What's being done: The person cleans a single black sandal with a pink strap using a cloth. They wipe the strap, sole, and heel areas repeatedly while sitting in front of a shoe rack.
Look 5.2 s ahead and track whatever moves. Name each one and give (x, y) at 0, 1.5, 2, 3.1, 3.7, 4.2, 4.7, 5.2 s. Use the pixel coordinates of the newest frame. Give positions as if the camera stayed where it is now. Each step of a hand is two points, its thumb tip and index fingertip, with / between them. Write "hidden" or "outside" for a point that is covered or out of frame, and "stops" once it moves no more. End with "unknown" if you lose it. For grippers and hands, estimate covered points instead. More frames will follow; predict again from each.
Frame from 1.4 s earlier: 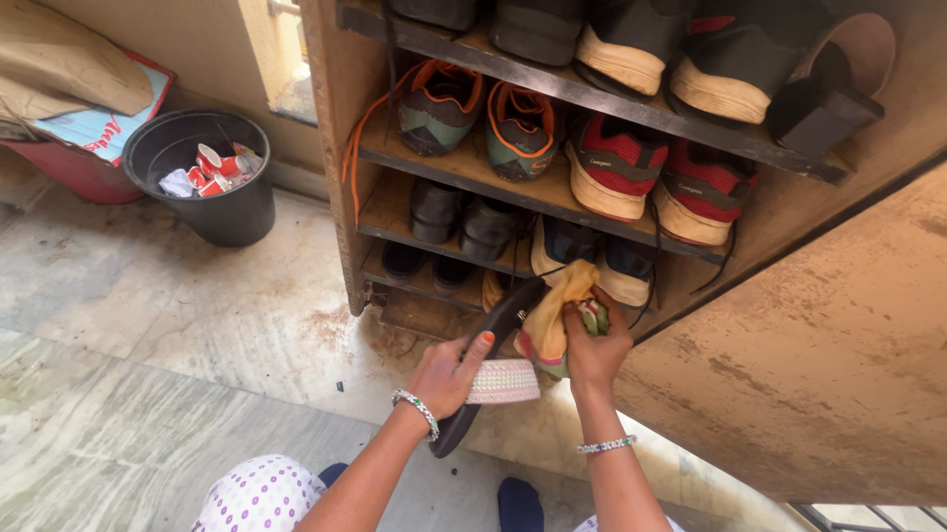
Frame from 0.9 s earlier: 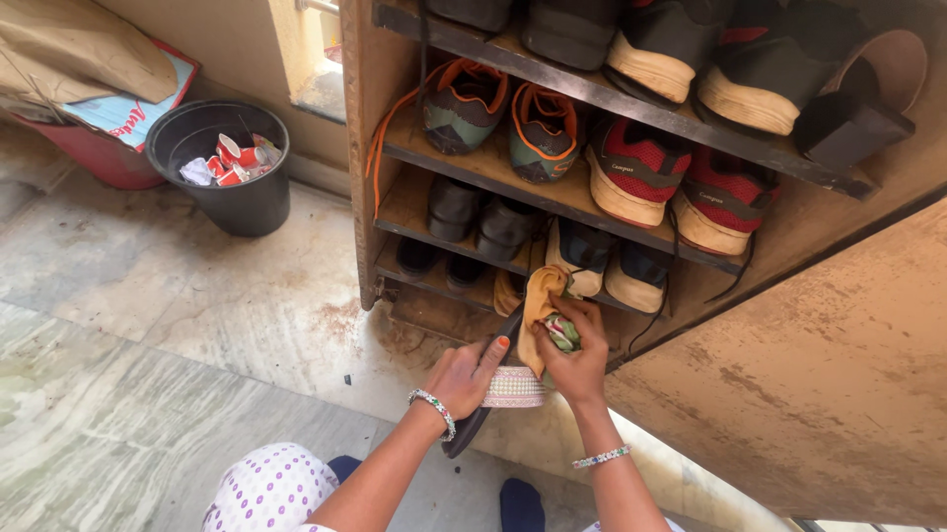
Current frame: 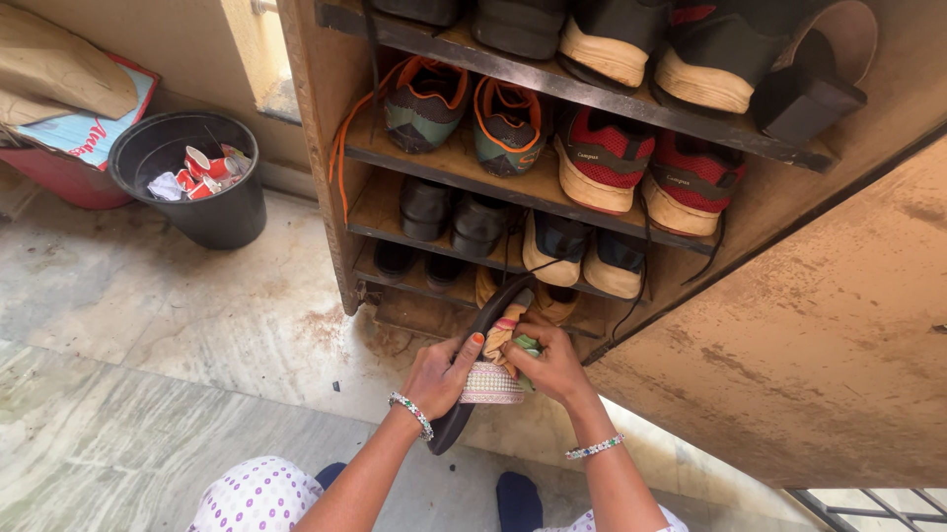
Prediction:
black sandal with pink strap: (481, 365) (467, 345) (483, 364) (482, 367) (466, 357) (485, 354) (481, 334) (484, 322)
yellow, pink and green cloth: (511, 338) (564, 323) (539, 346) (554, 350) (537, 354) (535, 376) (556, 378) (505, 375)
left hand: (479, 337)/(473, 350) (439, 312)/(451, 346) (462, 327)/(471, 360) (460, 329)/(457, 366) (438, 315)/(461, 353) (459, 311)/(476, 347) (443, 298)/(472, 332) (453, 301)/(476, 326)
right hand: (506, 346)/(504, 339) (570, 314)/(578, 302) (533, 340)/(539, 314) (578, 332)/(581, 314) (544, 344)/(535, 321) (540, 339)/(523, 338) (596, 353)/(589, 342) (515, 349)/(535, 341)

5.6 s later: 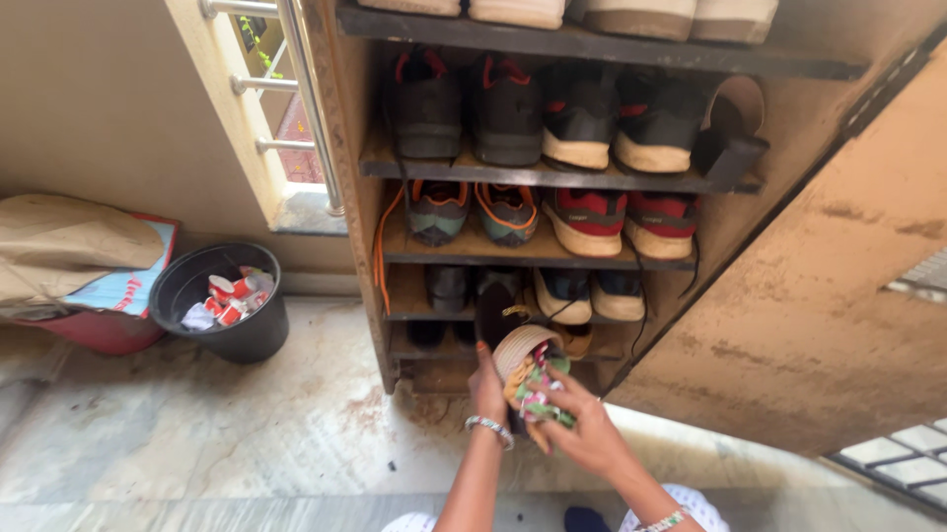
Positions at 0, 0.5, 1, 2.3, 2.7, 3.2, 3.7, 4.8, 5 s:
black sandal with pink strap: (513, 352) (506, 353) (497, 345) (461, 349) (468, 352) (460, 349) (469, 349) (474, 354) (478, 355)
yellow, pink and green cloth: (534, 390) (525, 364) (518, 375) (587, 391) (580, 391) (576, 356) (525, 384) stops
left hand: (479, 344)/(511, 358) (473, 345)/(504, 354) (461, 347)/(500, 346) (419, 352)/(451, 351) (426, 350)/(457, 350) (421, 351)/(453, 348) (433, 350)/(463, 353) (436, 350)/(472, 348) (440, 352)/(475, 349)
right hand: (540, 421)/(530, 384) (512, 394)/(520, 362) (495, 409)/(526, 359) (652, 341)/(625, 354) (639, 358)/(628, 356) (653, 350)/(654, 336) (557, 383)/(555, 374) (560, 387)/(568, 373) (550, 380)/(547, 378)

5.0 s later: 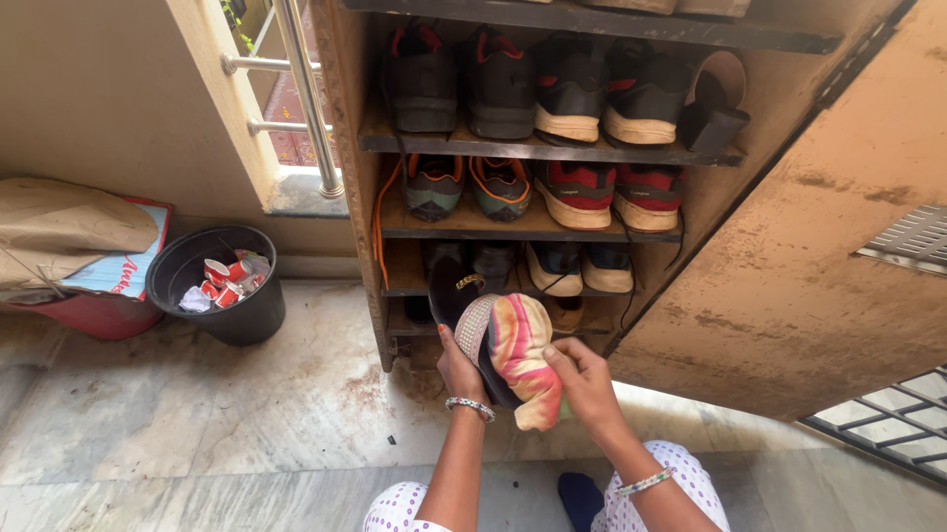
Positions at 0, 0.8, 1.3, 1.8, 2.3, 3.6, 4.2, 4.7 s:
black sandal with pink strap: (475, 330) (490, 324) (487, 324) (489, 327) (494, 331) (459, 323) (470, 324) (505, 338)
yellow, pink and green cloth: (525, 358) (515, 369) (518, 360) (505, 343) (494, 305) (497, 353) (501, 337) (502, 306)
left hand: (439, 327)/(471, 325) (455, 322)/(490, 328) (451, 325)/(487, 325) (451, 326)/(487, 324) (456, 329)/(491, 325) (426, 328)/(451, 319) (438, 324)/(465, 320) (475, 333)/(497, 335)
right hand: (546, 350)/(543, 349) (519, 409)/(508, 356) (509, 371)/(533, 332) (519, 378)/(505, 345) (500, 344)/(508, 317) (521, 386)/(520, 358) (519, 368)/(521, 337) (521, 349)/(531, 329)

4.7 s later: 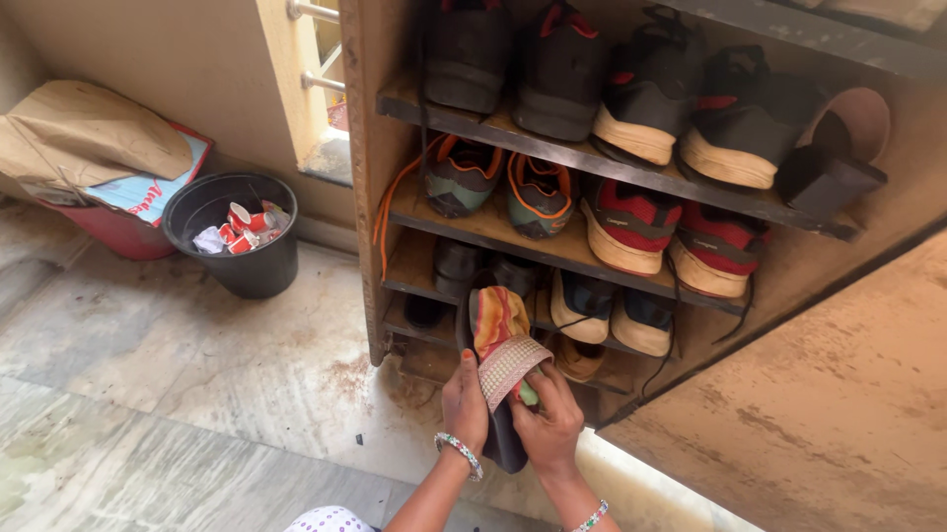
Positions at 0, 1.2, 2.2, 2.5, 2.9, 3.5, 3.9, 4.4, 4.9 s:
black sandal with pink strap: (499, 369) (450, 337) (467, 344) (464, 350) (478, 355) (476, 357) (471, 351) stops
yellow, pink and green cloth: (503, 334) (492, 396) (494, 382) (494, 378) (512, 370) (524, 383) stops
left hand: (465, 355)/(493, 363) (412, 333)/(444, 338) (429, 338)/(463, 340) (428, 340)/(461, 342) (443, 341)/(472, 349) (442, 346)/(469, 361) (437, 343)/(463, 353) (434, 336)/(468, 348) (436, 334)/(469, 350)
right hand: (512, 389)/(528, 370) (503, 448)/(517, 425) (504, 407)/(517, 397) (500, 407)/(513, 393) (509, 392)/(530, 378) (525, 380)/(531, 382) (528, 384)/(528, 384) (522, 390)/(537, 366) (511, 393)/(533, 363)

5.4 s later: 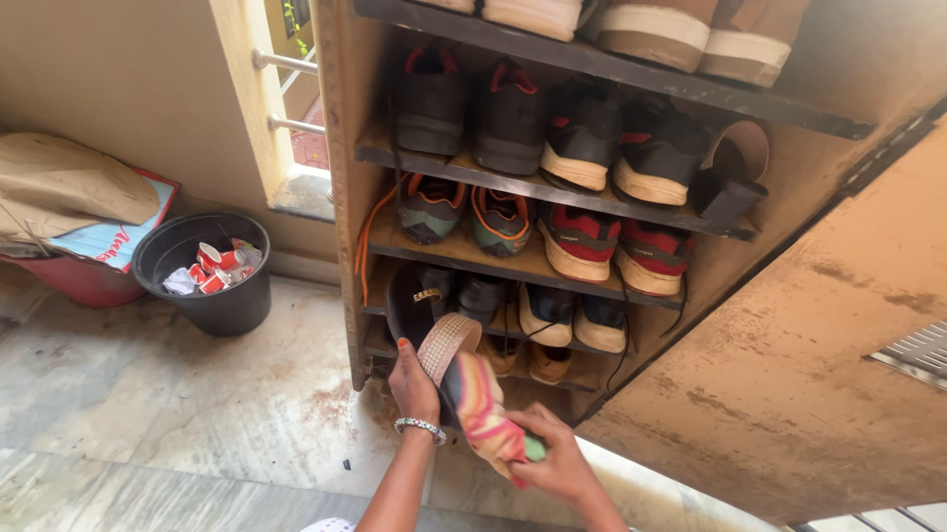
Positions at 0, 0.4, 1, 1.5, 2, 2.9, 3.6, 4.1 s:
black sandal with pink strap: (435, 346) (450, 364) (438, 355) (429, 364) (429, 367) (436, 361) (442, 372) (441, 357)
yellow, pink and green cloth: (487, 415) (548, 386) (439, 394) (465, 370) (481, 367) (448, 394) (487, 369) (448, 403)
left hand: (400, 343)/(428, 349) (424, 354)/(431, 353) (434, 369)/(442, 354) (411, 364)/(418, 346) (411, 359)/(411, 342) (437, 370)/(422, 341) (427, 366)/(419, 339) (443, 371)/(417, 336)
right hand: (510, 463)/(505, 415) (556, 442)/(584, 409) (418, 437)/(433, 379) (490, 390)/(477, 358) (495, 398)/(493, 356) (437, 427)/(446, 409) (501, 389)/(499, 364) (458, 434)/(459, 405)

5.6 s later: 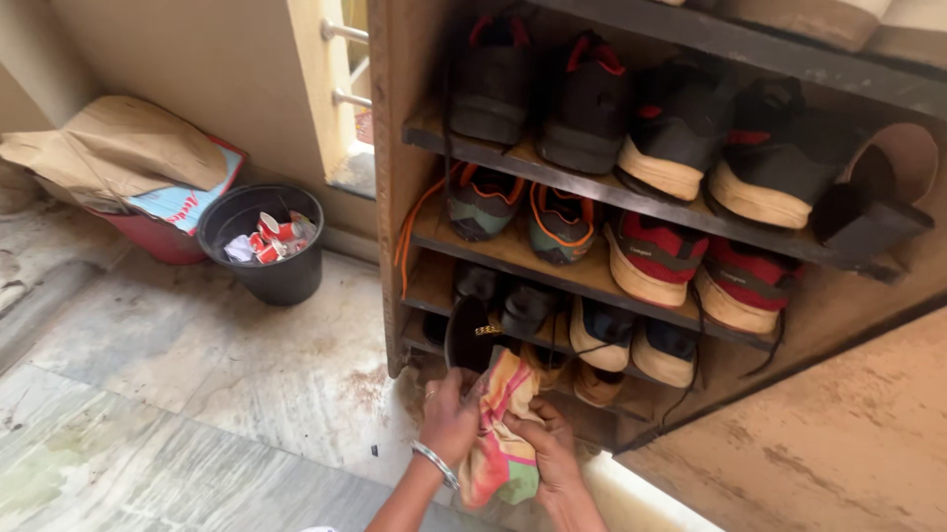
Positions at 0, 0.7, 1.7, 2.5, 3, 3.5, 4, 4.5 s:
black sandal with pink strap: (476, 372) (482, 375) (483, 403) (480, 388) (478, 432) (473, 393) (474, 393) (468, 387)
yellow, pink and green cloth: (502, 429) (501, 408) (543, 410) (518, 424) (500, 410) (500, 420) (525, 439) (539, 414)
left hand: (478, 391)/(473, 384) (474, 365)/(495, 376) (485, 376)/(479, 391) (460, 379)/(460, 399) (479, 384)/(492, 400) (457, 370)/(489, 396) (449, 370)/(465, 412) (451, 361)/(457, 409)
right hand: (510, 420)/(514, 399) (499, 435)/(504, 405) (545, 401)/(556, 374) (504, 437)/(514, 412) (514, 441)/(511, 404) (510, 444)/(511, 407) (529, 431)/(529, 423) (549, 419)/(549, 387)

